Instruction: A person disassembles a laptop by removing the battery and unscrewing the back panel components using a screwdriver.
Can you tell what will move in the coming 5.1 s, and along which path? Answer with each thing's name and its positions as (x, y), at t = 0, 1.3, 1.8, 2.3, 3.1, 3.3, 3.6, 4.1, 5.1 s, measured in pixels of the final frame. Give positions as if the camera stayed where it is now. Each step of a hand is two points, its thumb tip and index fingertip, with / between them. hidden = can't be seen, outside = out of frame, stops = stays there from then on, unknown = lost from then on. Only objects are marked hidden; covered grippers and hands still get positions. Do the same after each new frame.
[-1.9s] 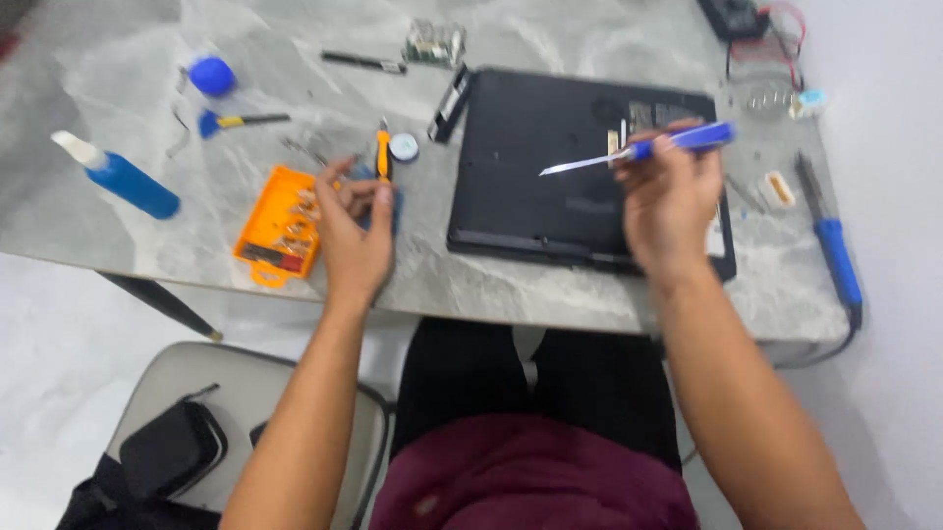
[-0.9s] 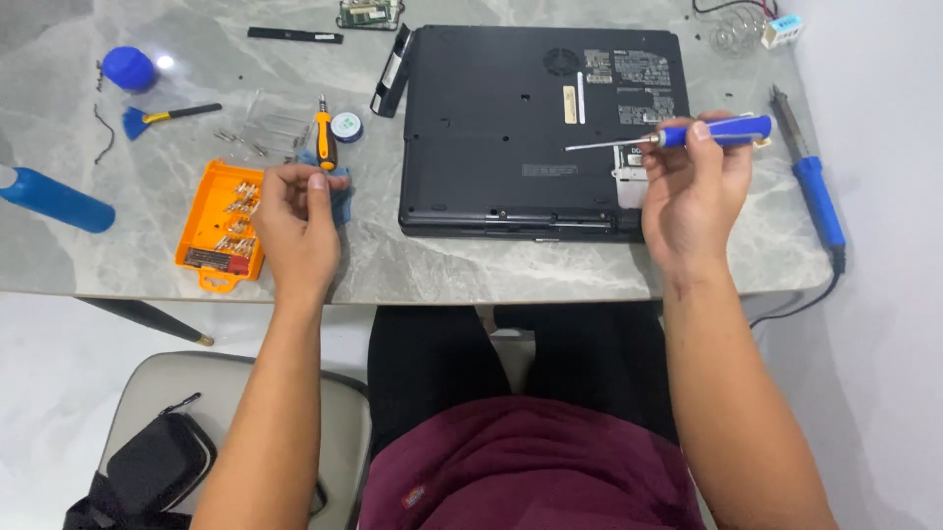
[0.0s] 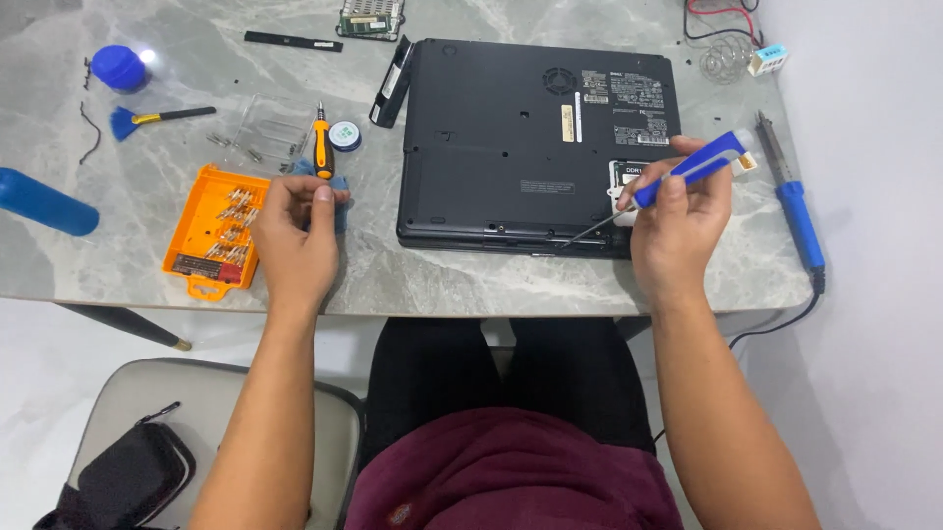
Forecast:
blue-handled screwdriver: (659, 185) (632, 194) (593, 179) (589, 192) (592, 198) (594, 189) (586, 196) (588, 195) (588, 206)
right hand: (673, 171)/(682, 144) (621, 187)/(636, 140) (580, 195)/(609, 116) (598, 161)/(617, 140) (602, 164)/(629, 155) (607, 163)/(619, 152) (594, 176)/(608, 162) (598, 175)/(617, 150) (597, 178)/(616, 168)

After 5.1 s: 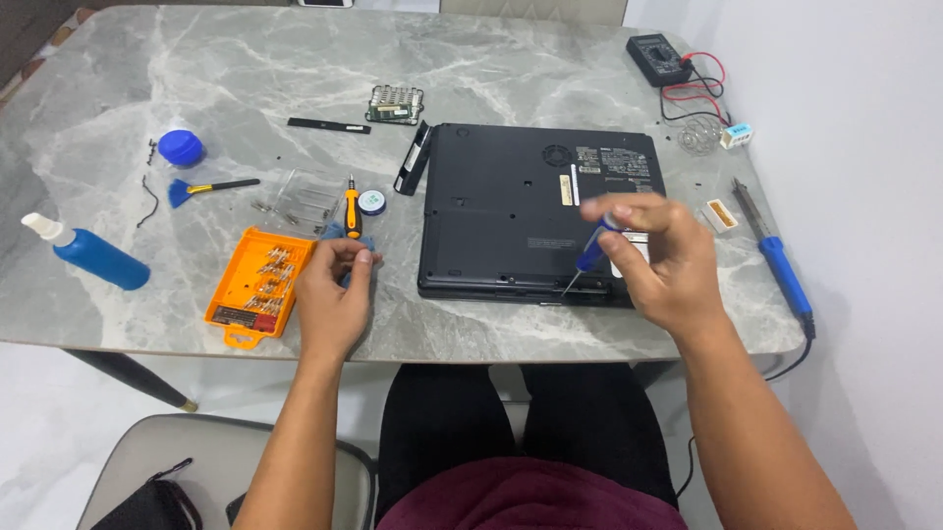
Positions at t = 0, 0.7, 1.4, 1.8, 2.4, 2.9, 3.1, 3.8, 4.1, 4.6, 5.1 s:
blue-handled screwdriver: (589, 256) (597, 254) (589, 215) (419, 97) (293, 107) (299, 118) (298, 119) (365, 79) (361, 88) (363, 97) (390, 96)
tiny screw: hidden hidden hidden hidden hidden hidden hidden (300, 156) (293, 158) (301, 157) (337, 161)
left hand: (365, 251)/(366, 250) (364, 256)/(366, 253) (369, 259)/(369, 256) (375, 261)/(377, 260) (370, 261)/(375, 259) (375, 265)/(380, 265) (372, 263)/(379, 263) (328, 206)/(332, 197) (306, 170)/(292, 157) (303, 166)/(305, 159) (317, 183)/(317, 181)
right hand: (595, 233)/(611, 225) (601, 234)/(637, 215) (602, 197)/(622, 156) (442, 70)/(461, 27) (289, 99)/(280, 66) (292, 109)/(278, 73) (290, 110)/(278, 72) (380, 41)/(395, 11) (380, 52)/(399, 31) (381, 62)/(399, 41) (411, 64)/(430, 46)

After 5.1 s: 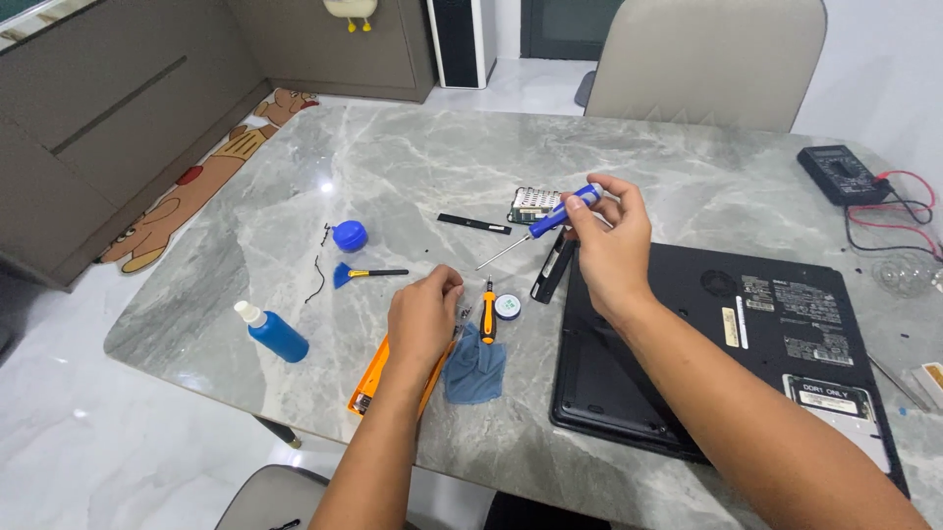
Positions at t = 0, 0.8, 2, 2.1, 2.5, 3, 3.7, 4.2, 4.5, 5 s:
blue-handled screwdriver: (545, 224) (715, 308) outside outside outside (928, 471) (898, 477) (894, 481) (905, 488) (902, 493)
tiny screw: (491, 289) (583, 329) (797, 412) (802, 414) (862, 444) (865, 528) hidden hidden hidden hidden
left hand: (459, 290)/(459, 287) (574, 329)/(565, 324) (754, 403)/(756, 393) (756, 401)/(761, 393) (749, 417)/(755, 387) (753, 522)/(764, 485) (751, 508)/(760, 485) stops
right hand: (573, 198)/(592, 180) (778, 299)/(843, 262) outside outside outside (914, 444)/outside (884, 447)/(926, 412) (870, 451)/(919, 421) (905, 457)/(934, 433) (888, 460)/(929, 451)

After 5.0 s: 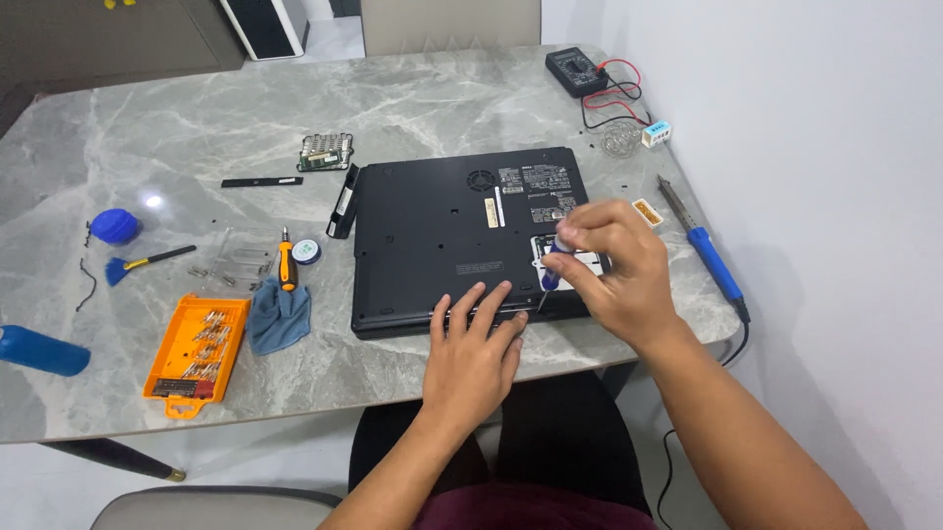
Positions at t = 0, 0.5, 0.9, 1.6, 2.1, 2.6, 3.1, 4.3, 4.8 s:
blue-handled screwdriver: (554, 272) (554, 273) (549, 268) (560, 275) (554, 275) (549, 274) (557, 273) (611, 248) (603, 251)
left hand: (516, 342)/(522, 320) (516, 343)/(522, 319) (517, 343)/(523, 319) (516, 344)/(521, 320) (517, 344)/(523, 319) (518, 346)/(524, 320) (520, 348)/(524, 319) (387, 323)/(358, 278) (392, 336)/(364, 282)
right hand: (545, 254)/(560, 235) (543, 255)/(562, 243) (550, 251)/(551, 242) (551, 258)/(576, 246) (545, 256)/(561, 247) (543, 254)/(548, 245) (556, 259)/(569, 239) (575, 292)/(591, 261) (567, 299)/(578, 273)

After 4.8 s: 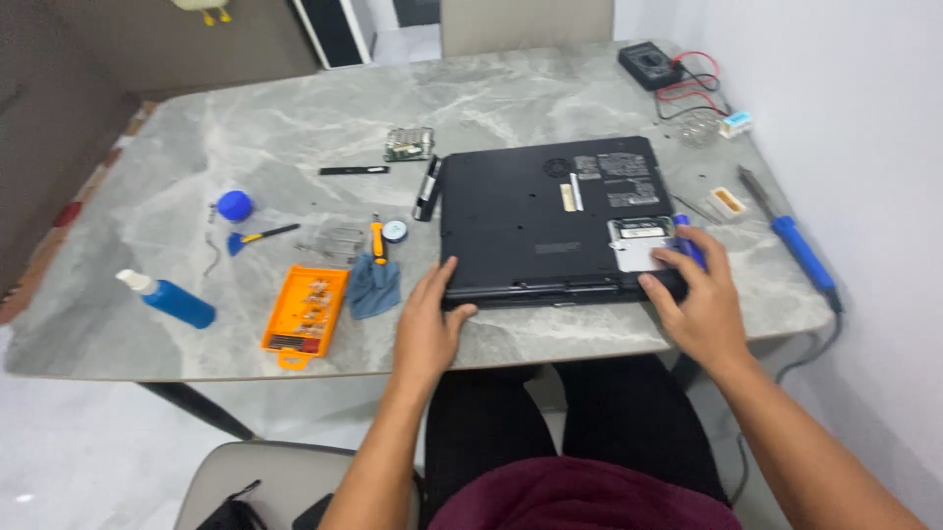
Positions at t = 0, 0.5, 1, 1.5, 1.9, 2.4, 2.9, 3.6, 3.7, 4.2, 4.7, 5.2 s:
blue-handled screwdriver: (684, 231) (687, 223) (694, 225) (681, 224) (685, 228) (681, 228) (666, 237) (658, 240) (658, 240) (650, 242) (647, 231) (645, 231)
long black plastic laptop cover: (427, 188) (427, 188) (417, 165) (481, 191) (567, 267) (570, 264) (578, 279) (570, 283) (569, 283) (571, 281) (571, 277) (563, 281)
left hand: (474, 306)/(452, 254) (438, 267)/(440, 251) (395, 181)/(395, 185) (464, 219)/(455, 221) (517, 279)/(530, 278) (538, 286)/(547, 262) (542, 293)/(549, 274) (540, 293)/(532, 268) (540, 296)/(532, 270) (537, 295)/(531, 271) (533, 289)/(529, 260) (483, 274)/(498, 257)
right hand: (645, 277)/(657, 253) (640, 284)/(660, 246) (654, 273)/(666, 247) (651, 277)/(656, 251) (653, 274)/(662, 248) (642, 279)/(653, 251) (628, 292)/(632, 264) (628, 290)/(627, 268) (628, 291)/(629, 269) (627, 292)/(627, 268) (628, 287)/(629, 259) (623, 289)/(622, 261)

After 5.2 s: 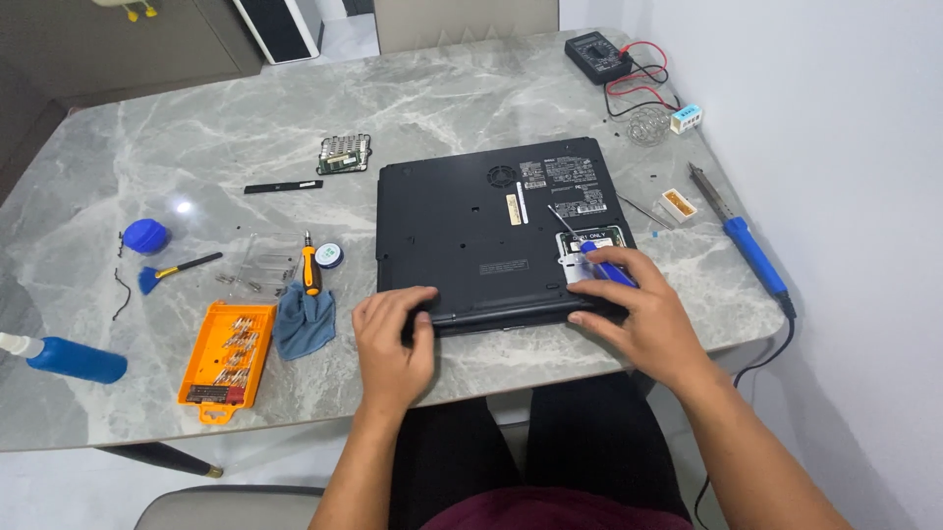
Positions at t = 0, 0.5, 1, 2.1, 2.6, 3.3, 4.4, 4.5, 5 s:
blue-handled screwdriver: (592, 253) (584, 258) (581, 261) (528, 268) (532, 267) (516, 250) (243, 211) stops
long black plastic laptop cover: (508, 314) (513, 311) (512, 313) (492, 317) (489, 317) (484, 319) hidden hidden hidden
left hand: (420, 312)/(435, 292) (472, 325)/(470, 309) (472, 323)/(468, 316) (472, 325)/(471, 318) (468, 328)/(461, 314) (467, 327)/(469, 309) (435, 308)/(442, 322) (441, 308)/(449, 309) (434, 309)/(443, 320)
right hand: (573, 317)/(570, 287) (571, 317)/(568, 289) (563, 317)/(560, 296) (523, 319)/(522, 307) (520, 325)/(517, 301) (520, 282)/(514, 276) (242, 214)/(228, 170) (242, 214)/(226, 171) (242, 219)/(226, 180)

